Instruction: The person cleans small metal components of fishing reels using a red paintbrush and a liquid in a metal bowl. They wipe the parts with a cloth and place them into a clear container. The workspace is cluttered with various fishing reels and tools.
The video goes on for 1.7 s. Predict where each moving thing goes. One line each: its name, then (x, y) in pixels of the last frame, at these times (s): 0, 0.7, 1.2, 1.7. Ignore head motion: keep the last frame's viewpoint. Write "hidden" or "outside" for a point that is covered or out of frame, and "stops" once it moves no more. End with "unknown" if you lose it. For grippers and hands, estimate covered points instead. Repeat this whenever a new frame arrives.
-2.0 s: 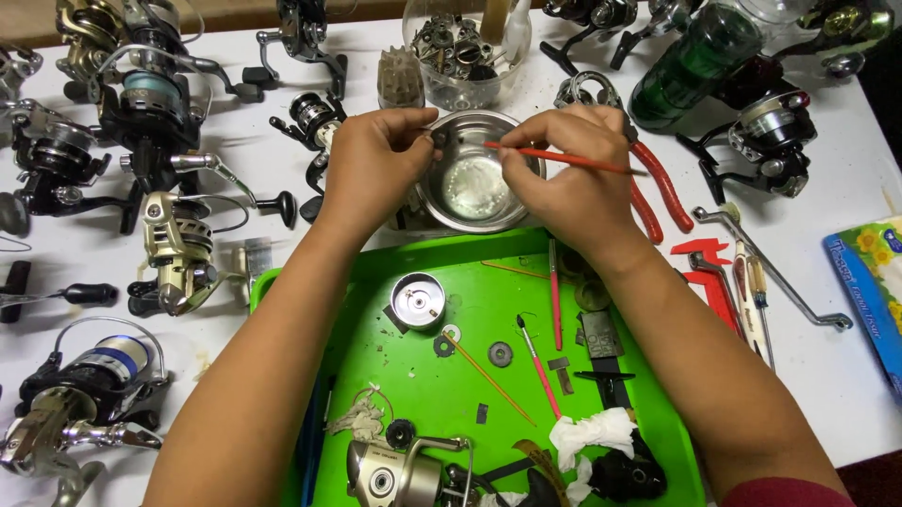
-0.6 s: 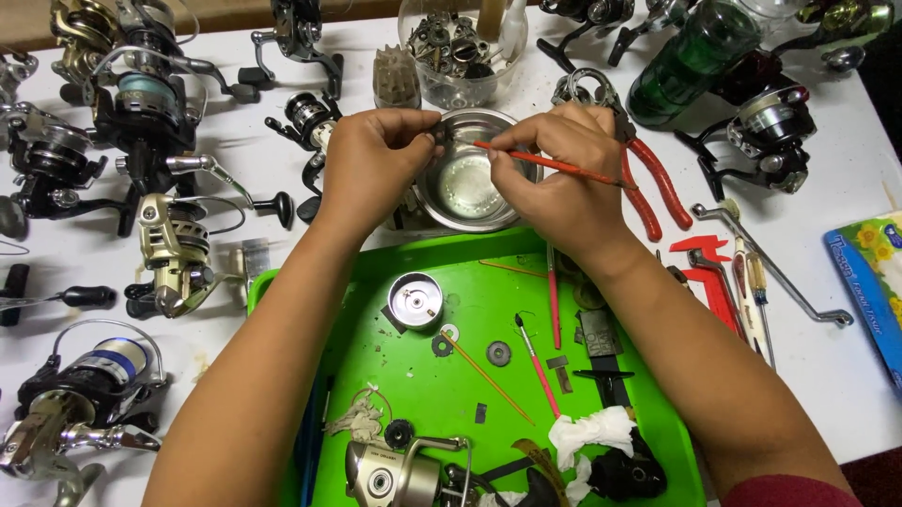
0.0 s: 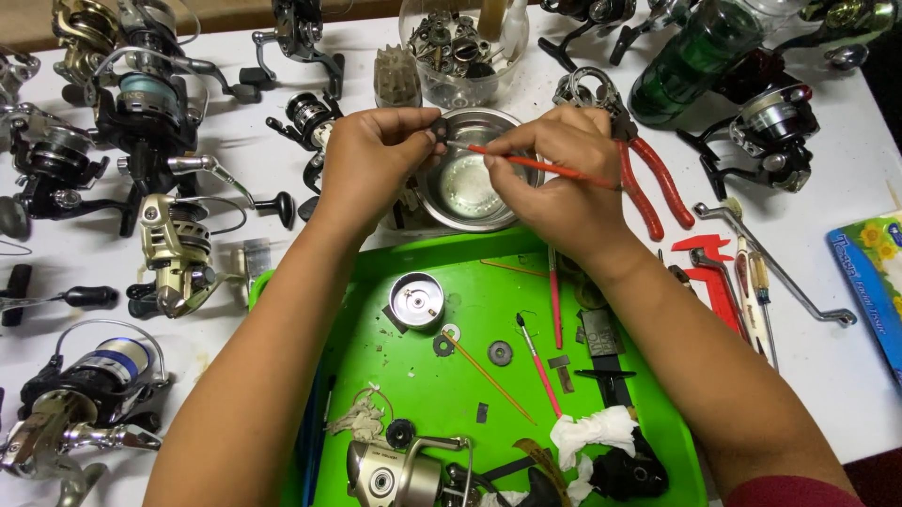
red paintbrush: (533, 163) (540, 157) (549, 154) (541, 150)

